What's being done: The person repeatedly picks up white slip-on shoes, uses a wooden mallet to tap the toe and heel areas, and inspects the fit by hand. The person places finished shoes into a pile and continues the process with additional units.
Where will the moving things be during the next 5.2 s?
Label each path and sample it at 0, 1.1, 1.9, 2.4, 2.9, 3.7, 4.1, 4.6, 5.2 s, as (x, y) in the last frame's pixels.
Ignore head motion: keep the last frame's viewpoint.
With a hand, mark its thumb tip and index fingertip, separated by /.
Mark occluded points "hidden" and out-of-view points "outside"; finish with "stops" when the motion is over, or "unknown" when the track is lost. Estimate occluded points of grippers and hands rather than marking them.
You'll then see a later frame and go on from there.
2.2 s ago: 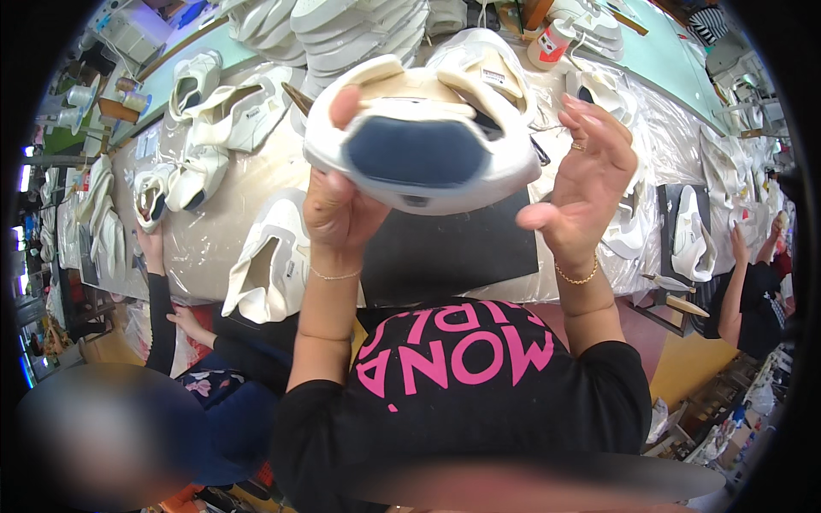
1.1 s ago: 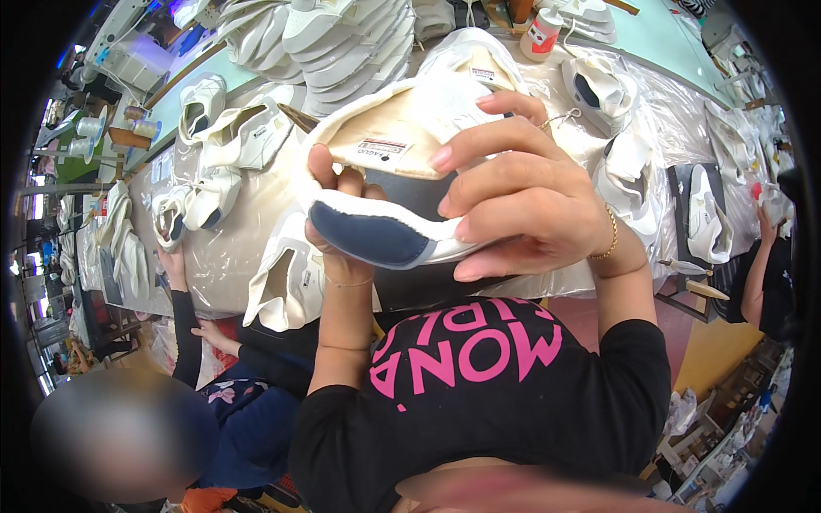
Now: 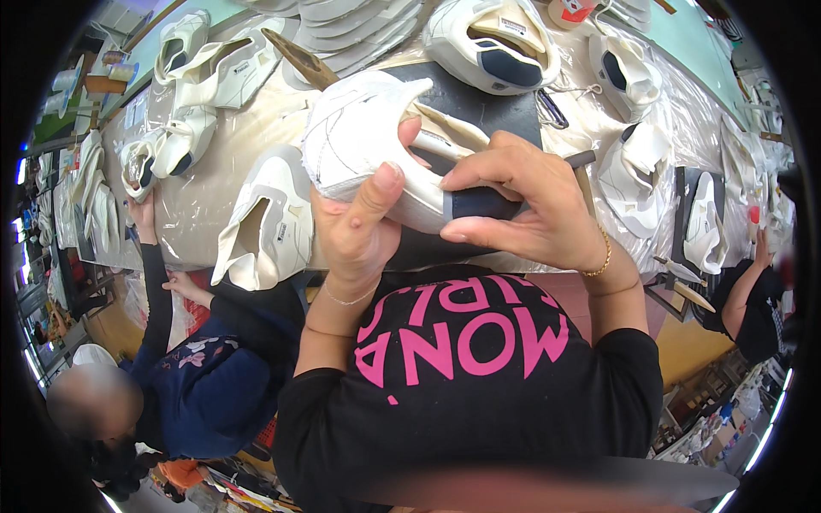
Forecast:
white shoe upper with navy heel patch: (398, 156) (411, 135) (415, 137) (402, 129) (401, 132) (415, 148) (450, 170) (454, 216) (461, 205)
left hand: (386, 170)/(367, 105) (422, 159)/(414, 97) (436, 150)/(423, 101) (425, 157)/(410, 116) (413, 158)/(403, 125) (337, 177)/(318, 160) (450, 245)/(450, 210) (452, 291)/(442, 269) (464, 268)/(442, 237)
right hand: (449, 238)/(449, 183) (452, 201)/(449, 142) (448, 197)/(456, 144) (433, 199)/(451, 157) (428, 206)/(437, 165) (436, 209)/(438, 167) (474, 248)/(467, 202) (495, 292)/(495, 254) (488, 272)/(483, 222)

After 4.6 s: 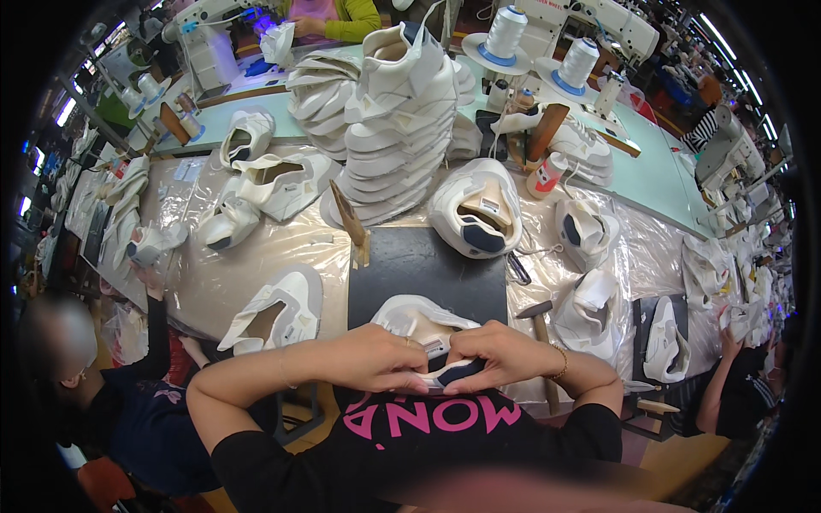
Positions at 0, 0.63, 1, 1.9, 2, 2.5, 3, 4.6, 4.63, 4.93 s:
white shoe upper with navy heel patch: (428, 339) (434, 331) (435, 322) (425, 329) (428, 330) (433, 327) (463, 316) (457, 341) (455, 345) (444, 360)
left hand: (421, 391)/(415, 378) (431, 376)/(419, 354) (404, 357)/(399, 341) (424, 368)/(427, 348) (431, 366)/(436, 345) (426, 337)/(429, 304) (437, 352)/(423, 328) (444, 379)/(450, 344) (440, 383)/(448, 345) (433, 409)/(444, 350)
right hand: (453, 394)/(455, 368) (449, 378)/(449, 344) (454, 356)/(457, 299) (450, 384)/(442, 348) (453, 382)/(439, 350) (458, 341)/(447, 317) (429, 379)/(487, 283) (465, 393)/(481, 335) (468, 395)/(480, 340) (469, 418)/(465, 360)

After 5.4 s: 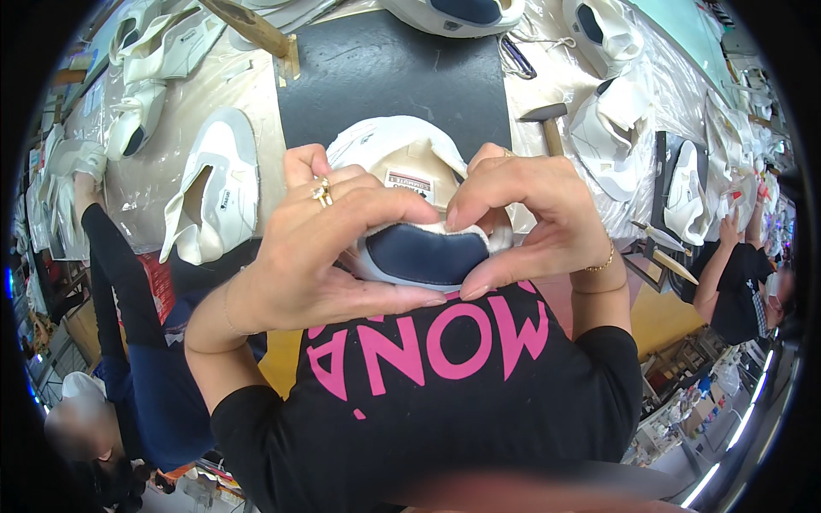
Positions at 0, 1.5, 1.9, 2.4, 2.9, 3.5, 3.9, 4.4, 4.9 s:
white shoe upper with navy heel patch: (413, 199) (423, 209) (421, 221) (422, 224) (430, 228) (449, 215) (438, 122) (429, 94) (425, 125)
left hand: (425, 298)/(428, 217) (427, 317)/(427, 229) (423, 320)/(420, 250) (430, 349)/(438, 304) (406, 354)/(426, 262) (422, 287)/(436, 171) (429, 235)/(435, 107) (426, 243)/(432, 150) (429, 279)/(436, 224)
right hand: (462, 303)/(454, 227) (463, 313)/(458, 239) (464, 328)/(454, 251) (474, 349)/(468, 310) (475, 344)/(464, 259) (485, 294)/(479, 180) (482, 234)/(508, 103) (477, 278)/(505, 162) (471, 309)/(484, 224)

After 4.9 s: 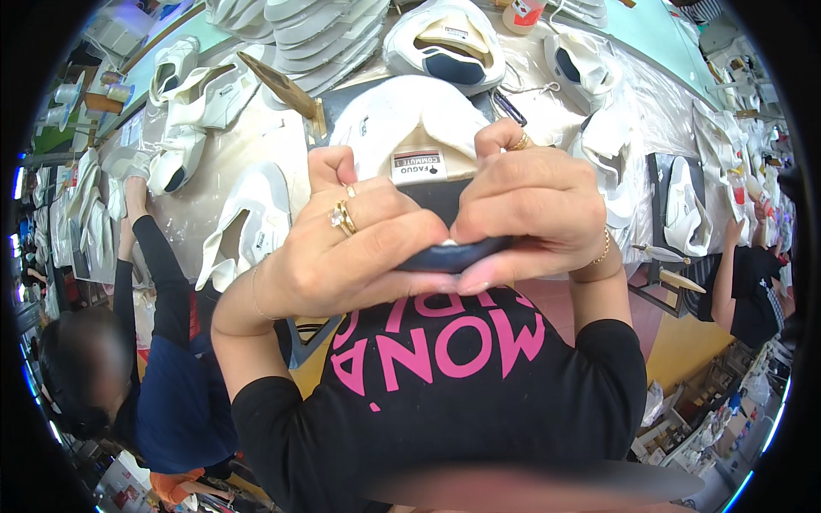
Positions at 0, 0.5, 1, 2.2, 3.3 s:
white shoe upper with navy heel patch: (421, 167) (420, 180) (409, 206) (408, 215) (416, 230)
left hand: (434, 288)/(432, 235) (406, 242)/(400, 200) (410, 267)/(409, 251) (407, 285)/(399, 253) (416, 264)/(405, 254)
right hand: (464, 301)/(463, 229) (440, 249)/(451, 192) (443, 264)/(442, 243) (450, 274)/(448, 248) (450, 259)/(458, 239)

